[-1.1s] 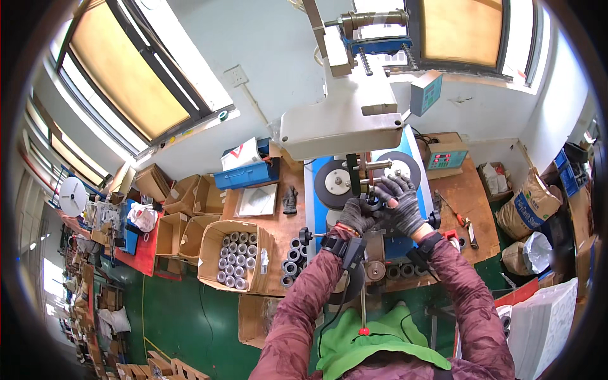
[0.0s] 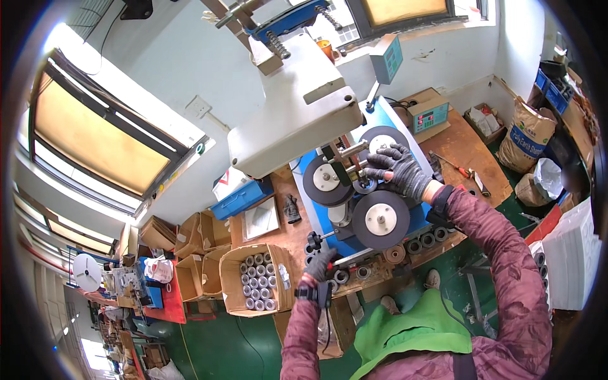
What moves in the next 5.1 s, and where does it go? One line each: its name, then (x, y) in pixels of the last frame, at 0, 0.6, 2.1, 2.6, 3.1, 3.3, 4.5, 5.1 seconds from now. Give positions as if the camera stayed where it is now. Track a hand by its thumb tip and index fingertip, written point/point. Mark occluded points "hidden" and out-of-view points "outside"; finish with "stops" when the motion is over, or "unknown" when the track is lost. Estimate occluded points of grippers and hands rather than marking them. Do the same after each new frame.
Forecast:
metal lever with red knob: (350, 260) (356, 248) (354, 257) (347, 257) stops
left hand: (337, 266)/(339, 253) (334, 246)/(333, 243) (330, 261)/(330, 253) (380, 243)/(379, 234) (368, 203)/(364, 198) (365, 199)/(360, 194) (403, 249)/(402, 233) (445, 243)/(437, 233)
right hand: (384, 184)/(368, 173) (498, 196)/(496, 185) (372, 190)/(373, 187) (404, 253)/(403, 246) (431, 244)/(429, 240) (430, 242)/(429, 239) (366, 162)/(362, 157) (368, 157)/(364, 152)

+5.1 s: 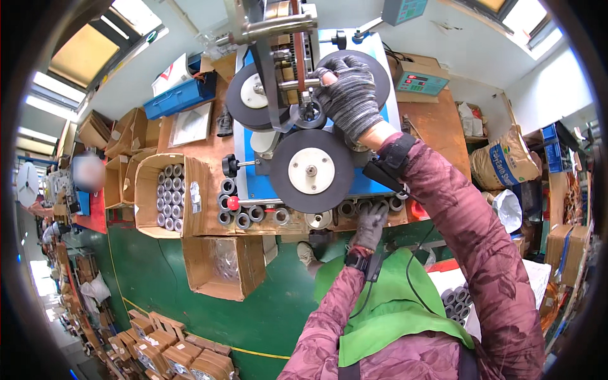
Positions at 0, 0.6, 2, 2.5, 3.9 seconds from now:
left hand: (380, 219)/(375, 204) (324, 249)/(324, 244) (249, 280)/(252, 279) (255, 272)/(257, 272) (257, 272)/(258, 272)
right hand: (323, 83)/(321, 74) (310, 85)/(306, 75) (311, 95)/(316, 87) (314, 96)/(317, 90) (318, 95)/(321, 88)

